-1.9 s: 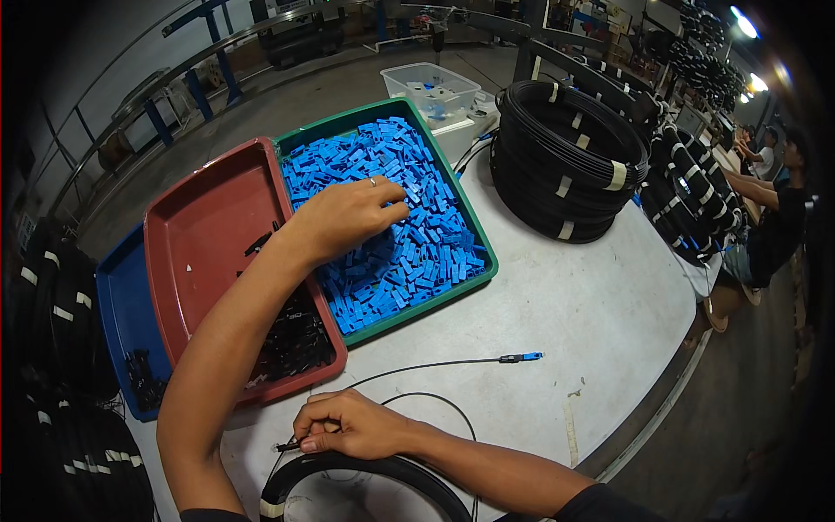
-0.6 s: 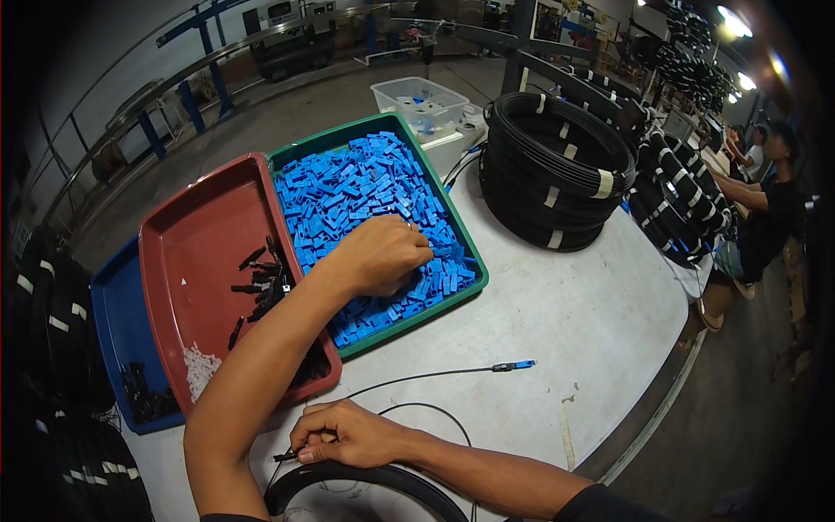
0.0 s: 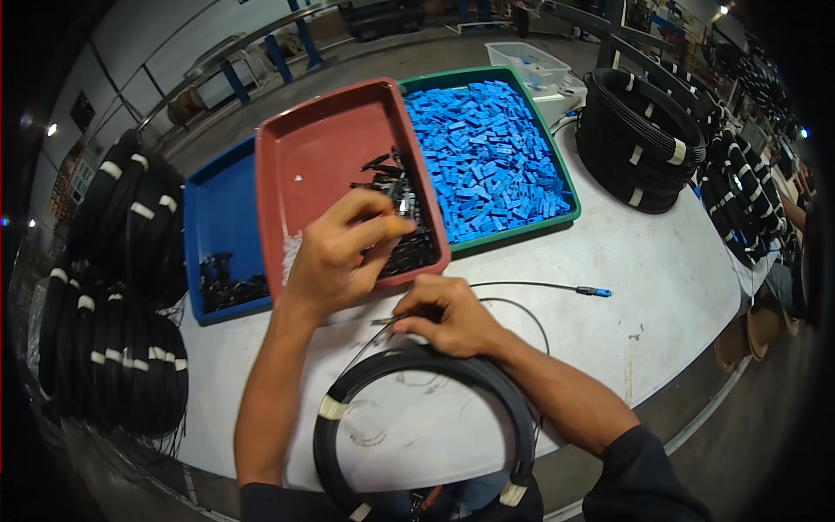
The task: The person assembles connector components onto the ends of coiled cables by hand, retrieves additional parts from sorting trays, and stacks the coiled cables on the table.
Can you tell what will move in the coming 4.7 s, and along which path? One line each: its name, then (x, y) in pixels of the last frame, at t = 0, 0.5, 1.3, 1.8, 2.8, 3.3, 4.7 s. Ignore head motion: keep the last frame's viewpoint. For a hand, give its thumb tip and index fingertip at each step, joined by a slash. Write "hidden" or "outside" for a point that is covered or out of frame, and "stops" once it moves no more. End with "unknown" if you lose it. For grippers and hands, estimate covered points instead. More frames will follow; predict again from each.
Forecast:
coiled black cable with tape bands: (424, 441) (426, 447) (420, 447) (419, 447) (417, 446) (413, 447) (407, 440)
left hand: (388, 241)/(404, 226) (380, 334)/(375, 314) (377, 344)/(373, 327) (378, 341)/(374, 324) (376, 335)/(366, 320) (387, 348)/(377, 331) (376, 346)/(352, 313)
right hand: (397, 329)/(399, 316) (406, 328)/(406, 313) (407, 352)/(389, 336) (406, 353)/(389, 335) (412, 325)/(397, 318) (407, 339)/(395, 327) (423, 330)/(421, 327)

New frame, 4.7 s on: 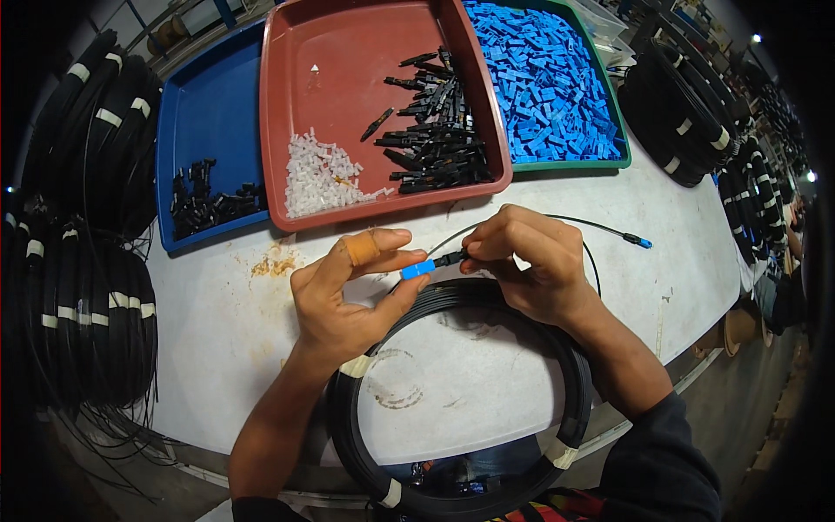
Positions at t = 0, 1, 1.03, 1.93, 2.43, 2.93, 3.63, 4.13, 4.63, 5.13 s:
small blue connector housing: (417, 269) (420, 273) (421, 273) (422, 277) (443, 272) hidden hidden hidden hidden (433, 283)
left hand: (419, 275)/(398, 228) (427, 285)/(407, 245) (427, 284)/(407, 242) (430, 284)/(416, 253) (436, 281)/(437, 264) (440, 284)/(438, 276) (438, 287)/(440, 274) (441, 290)/(442, 278) (443, 294)/(441, 287) (432, 294)/(430, 290)
right hand: (478, 259)/(487, 254) (465, 272)/(470, 262) (466, 271)/(474, 260) (474, 269)/(478, 264) (470, 269)/(481, 265) (471, 272)/(470, 259) (465, 274)/(461, 261) (465, 273)/(462, 259) (467, 278)/(460, 265) (458, 281)/(456, 264)

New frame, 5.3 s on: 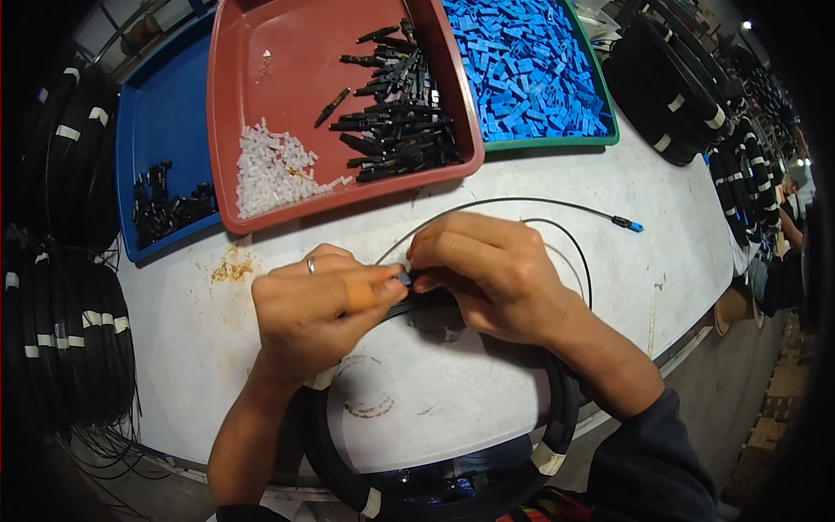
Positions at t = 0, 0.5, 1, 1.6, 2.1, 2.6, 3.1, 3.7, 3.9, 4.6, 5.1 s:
left hand: (397, 290)/(390, 286) (401, 300)/(394, 297) (398, 280)/(394, 277) (401, 288)/(396, 280) (399, 293)/(398, 291) (396, 293)/(389, 293) (395, 289)/(388, 290) (400, 297)/(396, 299) (395, 292)/(389, 289) (400, 304)/(400, 302) (404, 294)/(400, 286)
right hand: (427, 280)/(421, 261) (427, 286)/(425, 270) (425, 269)/(421, 255) (428, 274)/(425, 260) (423, 279)/(420, 264) (424, 285)/(420, 267) (425, 278)/(421, 261) (429, 284)/(417, 270) (421, 283)/(411, 264) (436, 283)/(438, 279) (436, 279)/(439, 273)

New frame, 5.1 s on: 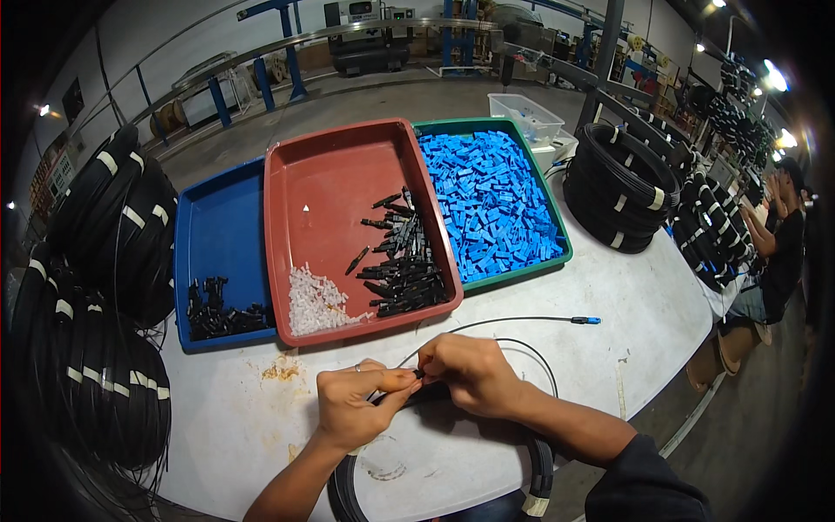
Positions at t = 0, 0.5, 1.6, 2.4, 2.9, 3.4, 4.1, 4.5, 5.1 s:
left hand: (414, 385)/(411, 380) (413, 378)/(409, 371) (414, 377)/(409, 370) (415, 378)/(411, 377) (413, 382)/(412, 379) (408, 375)/(408, 367) (412, 368)/(410, 359) (401, 372)/(399, 364) (404, 376)/(400, 373)

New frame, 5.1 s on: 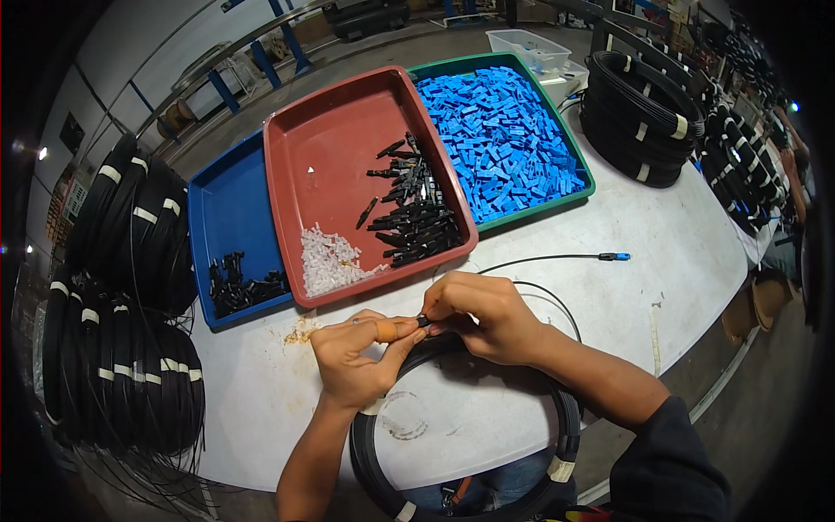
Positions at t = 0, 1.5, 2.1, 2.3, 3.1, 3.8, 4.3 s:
coiled black cable with tape bands: (465, 431) (463, 433) (462, 434) (461, 433) (449, 449) (458, 442) (456, 439)
small blue connector housing: hidden (400, 331) (413, 328) (410, 323) (363, 343) hidden hidden
left hand: (417, 331)/(411, 329) (430, 347)/(366, 261) outside/(375, 490) outside/(381, 478) outside/(373, 499) (369, 445)/(352, 429) (337, 383)/(355, 371)
right hand: (448, 324)/(442, 315) (435, 320)/(432, 286) (444, 368)/(418, 307) (444, 359)/(421, 303) (412, 363)/(374, 307) (368, 350)/(338, 326) (429, 315)/(427, 301)

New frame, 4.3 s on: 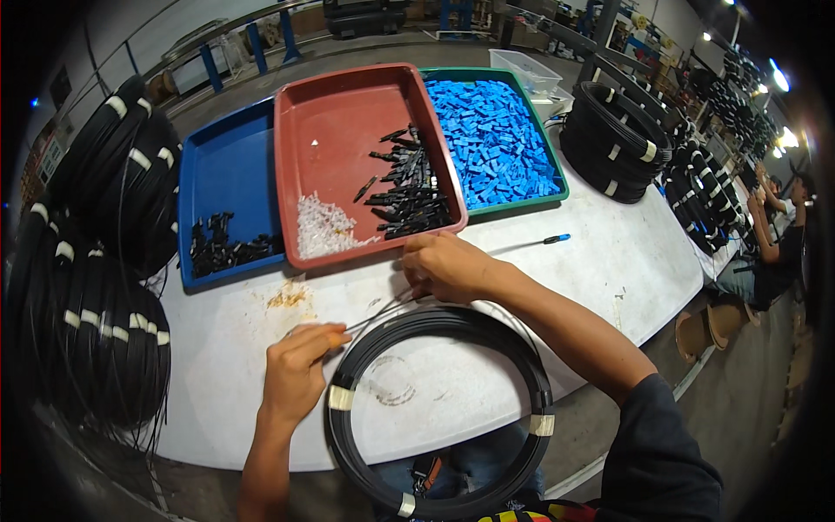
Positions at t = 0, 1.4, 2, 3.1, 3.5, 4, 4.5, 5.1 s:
coiled black cable with tape bands: (440, 411) (459, 388) (704, 179) (625, 124) (623, 124) (626, 118) (624, 123) (631, 109)
left hand: (325, 348)/(346, 337) (354, 445)/(299, 390) (613, 211)/(564, 145) (571, 118)/(559, 95) (568, 116)/(558, 94) (564, 115)/(551, 89) (563, 113)/(550, 93) (476, 395)/(450, 389)
right hand: (415, 292)/(414, 279) (509, 439)/(538, 378) (728, 258)/(728, 215) (656, 158)/(659, 139) (654, 158)/(658, 140) (656, 150)/(668, 131) (651, 158)/(660, 141) (674, 302)/(670, 298)

